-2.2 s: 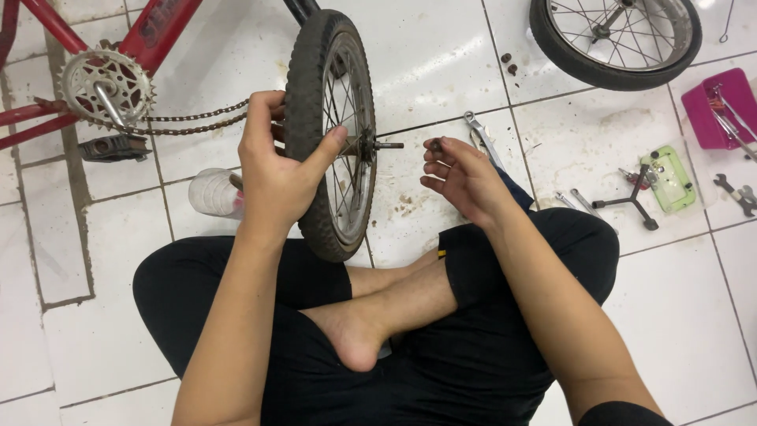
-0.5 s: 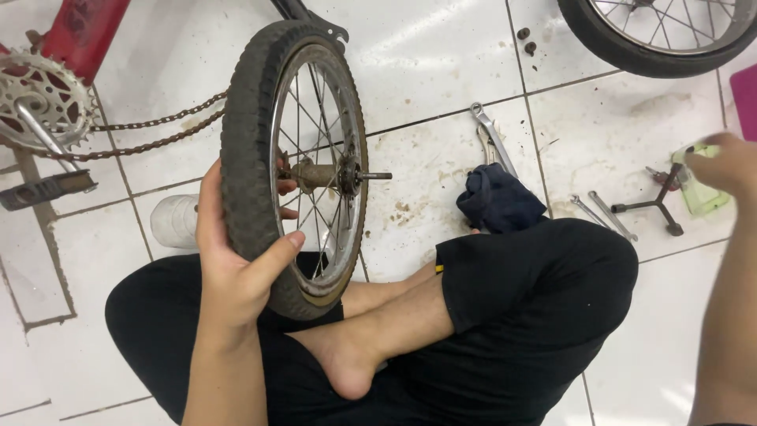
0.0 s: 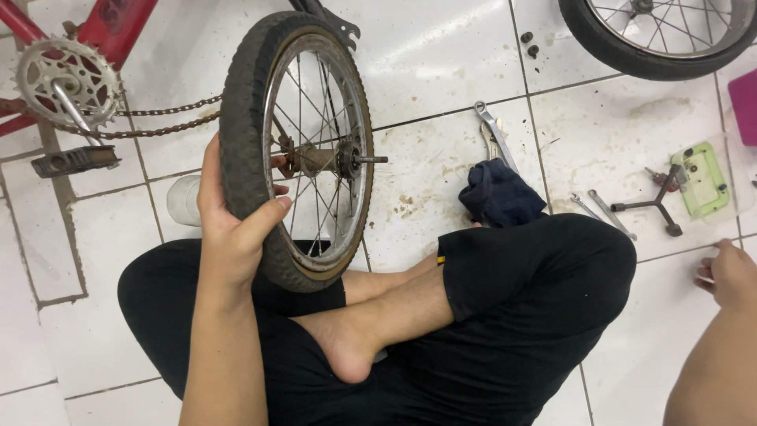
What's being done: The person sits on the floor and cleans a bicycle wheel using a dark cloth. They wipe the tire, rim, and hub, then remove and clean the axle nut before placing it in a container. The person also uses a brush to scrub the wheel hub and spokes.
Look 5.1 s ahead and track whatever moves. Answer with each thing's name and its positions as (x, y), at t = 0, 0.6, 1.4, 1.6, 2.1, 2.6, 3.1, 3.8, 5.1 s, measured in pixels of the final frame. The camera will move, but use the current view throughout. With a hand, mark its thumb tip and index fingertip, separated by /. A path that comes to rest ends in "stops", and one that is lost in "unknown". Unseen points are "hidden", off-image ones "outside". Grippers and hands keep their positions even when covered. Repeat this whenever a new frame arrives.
rusty bicycle wheel with knobby tire: (298, 154) (287, 157) (286, 161) (285, 163) (331, 169) (299, 156) (285, 150) (294, 136) (286, 127)
clear and green plastic container: (700, 180) (697, 172) (687, 160) (676, 155) (554, 120) (445, 133) (427, 157) stops
left hand: (287, 197)/(237, 129) (272, 196)/(225, 133) (269, 202)/(224, 135) (272, 199)/(222, 132) (333, 191)/(301, 108) (255, 180)/(252, 95) (248, 173)/(228, 91) (262, 181)/(227, 105) (261, 191)/(228, 153)
right hand: (727, 242)/(714, 245) (706, 212)/(688, 216) (709, 210)/(698, 210) (703, 198)/(690, 202) (606, 145)/(596, 158) (500, 124)/(504, 141) (472, 145)/(490, 156) (517, 82)/(512, 79) (530, 60)/(544, 68)

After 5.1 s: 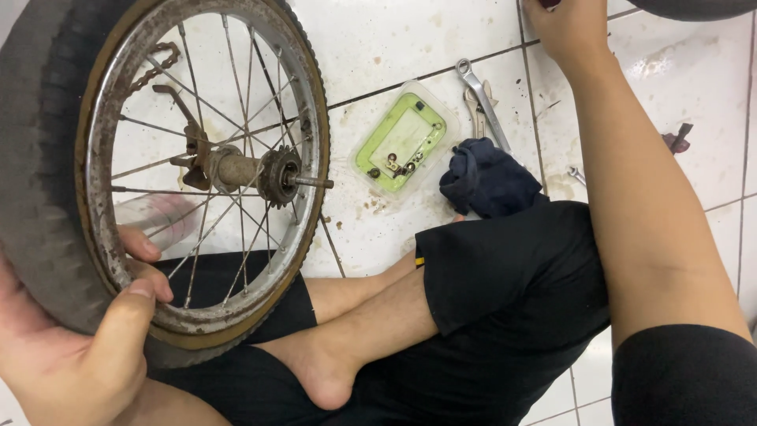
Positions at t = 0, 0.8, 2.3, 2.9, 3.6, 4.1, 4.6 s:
round dark flanged nut: hidden (530, 4) (381, 136) stops
round dark flanged nut: hidden hidden hidden hidden outside (440, 66) (406, 116)
left hand: (145, 275)/(73, 231) (151, 271)/(28, 178) (151, 271)/(16, 186) (146, 283)/(131, 272) (141, 282)/(23, 186) (148, 272)/(37, 178) (151, 270)/(17, 178)
right hand: outside/(552, 8) (537, 9)/(531, 13) (548, 4)/(557, 17) outside/(532, 1) outside (449, 73)/(441, 70) (417, 125)/(406, 118)

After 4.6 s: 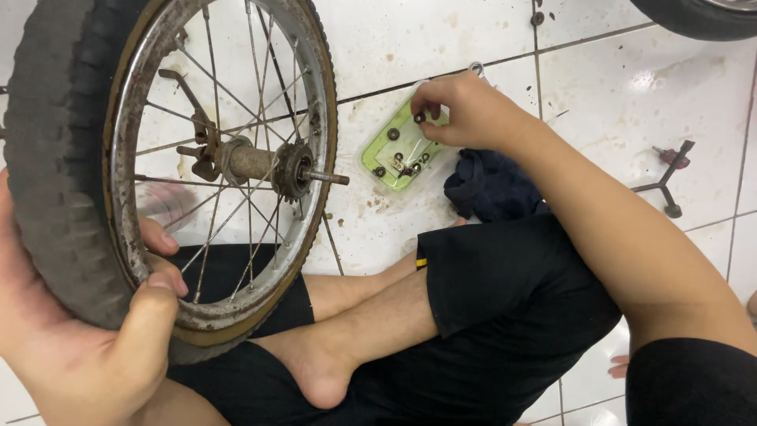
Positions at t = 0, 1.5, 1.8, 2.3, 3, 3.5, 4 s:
rusty bicycle wheel with knobby tire: (180, 160) (185, 170) (179, 168) (181, 170) stops
round dark flanged nut: (419, 117) (397, 122) stops
round dark flanged nut: (537, 18) (532, 24) (443, 97) (417, 112) (408, 113) stops
left hand: (160, 265)/(23, 163) (157, 272)/(53, 172) (150, 266)/(48, 162) (141, 267)/(42, 155) (142, 267)/(40, 162) (154, 270)/(54, 170) (145, 276)/(46, 174)
right hand: (427, 127)/(417, 119) (529, 31)/(526, 19) (442, 106)/(446, 96) (421, 121)/(412, 114) (422, 102)/(413, 94) (541, 2)/(544, 9) outside

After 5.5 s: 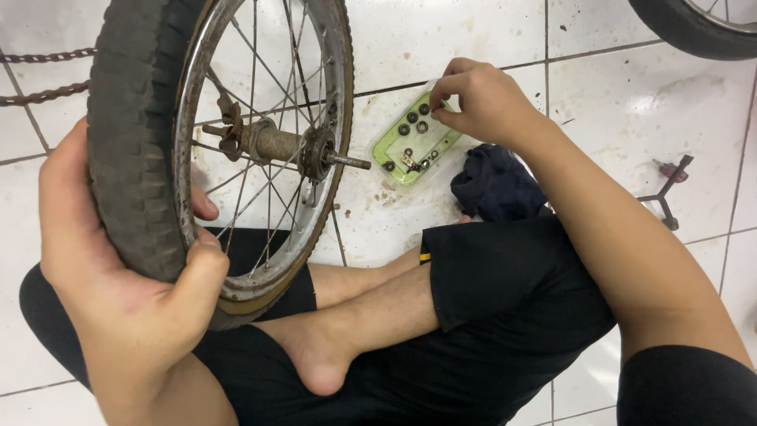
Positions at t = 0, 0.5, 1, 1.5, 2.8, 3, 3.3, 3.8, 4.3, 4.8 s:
rusty bicycle wheel with knobby tire: (225, 140) (228, 139) (230, 143) (239, 163) (234, 193) (230, 196) (228, 197) (230, 206) stops
clear and green plastic container: (416, 137) (416, 137) (416, 137) (416, 137) (458, 125) (459, 123) (461, 125) (437, 132) (425, 141) (424, 142)
left hand: (200, 228)/(117, 116) (202, 230)/(116, 119) (199, 234)/(127, 122) (195, 242)/(125, 130) (191, 247)/(120, 143) (190, 247)/(116, 145) (185, 244)/(113, 144) (189, 247)/(108, 147) (189, 238)/(113, 140) (194, 236)/(117, 143)
right hand: (435, 114)/(434, 112) (440, 110)/(429, 104) (473, 104)/(471, 92) (469, 118)/(462, 114) (521, 103)/(513, 111) (522, 103)/(515, 112) (518, 107)/(519, 120) (494, 118)/(492, 121) (480, 124)/(479, 132) (481, 125)/(476, 127)

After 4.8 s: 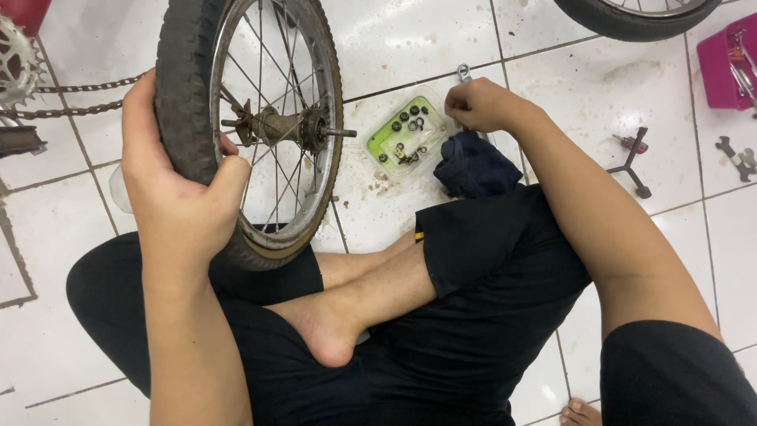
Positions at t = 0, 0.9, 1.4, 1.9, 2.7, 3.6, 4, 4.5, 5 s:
rusty bicycle wheel with knobby tire: (252, 125) (253, 125) (258, 126) (261, 125) (266, 135) (310, 142) (306, 138) (305, 145) (299, 142)
clear and green plastic container: (408, 134) (410, 128) (464, 98) (540, 96) (554, 115) stops
dark blue cloth: (477, 166) (477, 166) (477, 166) (477, 166) (477, 166) (490, 120) (366, 174) (372, 184) (374, 162)
left hand: (224, 150)/(177, 73) (223, 153)/(179, 70) (225, 151)/(181, 75) (224, 162)/(182, 82) (244, 165)/(193, 91) (312, 177)/(254, 79) (317, 182)/(254, 94) (306, 198)/(229, 126) (301, 199)/(230, 124)
right hand: (453, 111)/(450, 116) (457, 105)/(456, 111) (523, 88)/(520, 96) (599, 106)/(590, 114) (593, 102)/(601, 110) (520, 132)/(513, 108) (366, 154)/(373, 131) (378, 119)/(378, 142) (371, 146)/(383, 134)

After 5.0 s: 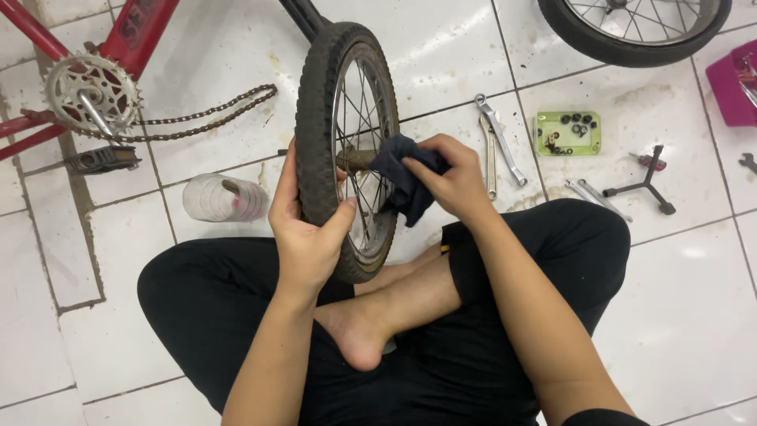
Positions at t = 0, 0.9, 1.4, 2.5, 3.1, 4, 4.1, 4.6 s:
rusty bicycle wheel with knobby tire: (348, 151) (350, 153) (349, 155) (350, 153) (352, 159) (472, 148) (474, 147) (478, 148)
dark blue cloth: (406, 174) (419, 178) (409, 161) (449, 163) (413, 166) (504, 153) (506, 152) (511, 149)
left hand: (347, 198)/(296, 137) (348, 198)/(295, 138) (349, 200)/(293, 139) (348, 202)/(295, 140) (362, 196)/(305, 132) (399, 189)/(376, 149) (386, 184)/(370, 154) (373, 185)/(371, 182)
right hand: (403, 160)/(413, 149) (410, 164)/(412, 145) (415, 165)/(410, 153) (459, 129)/(466, 105) (402, 166)/(405, 141) (576, 120)/(546, 120) (581, 120)/(550, 123) (586, 118)/(554, 116)

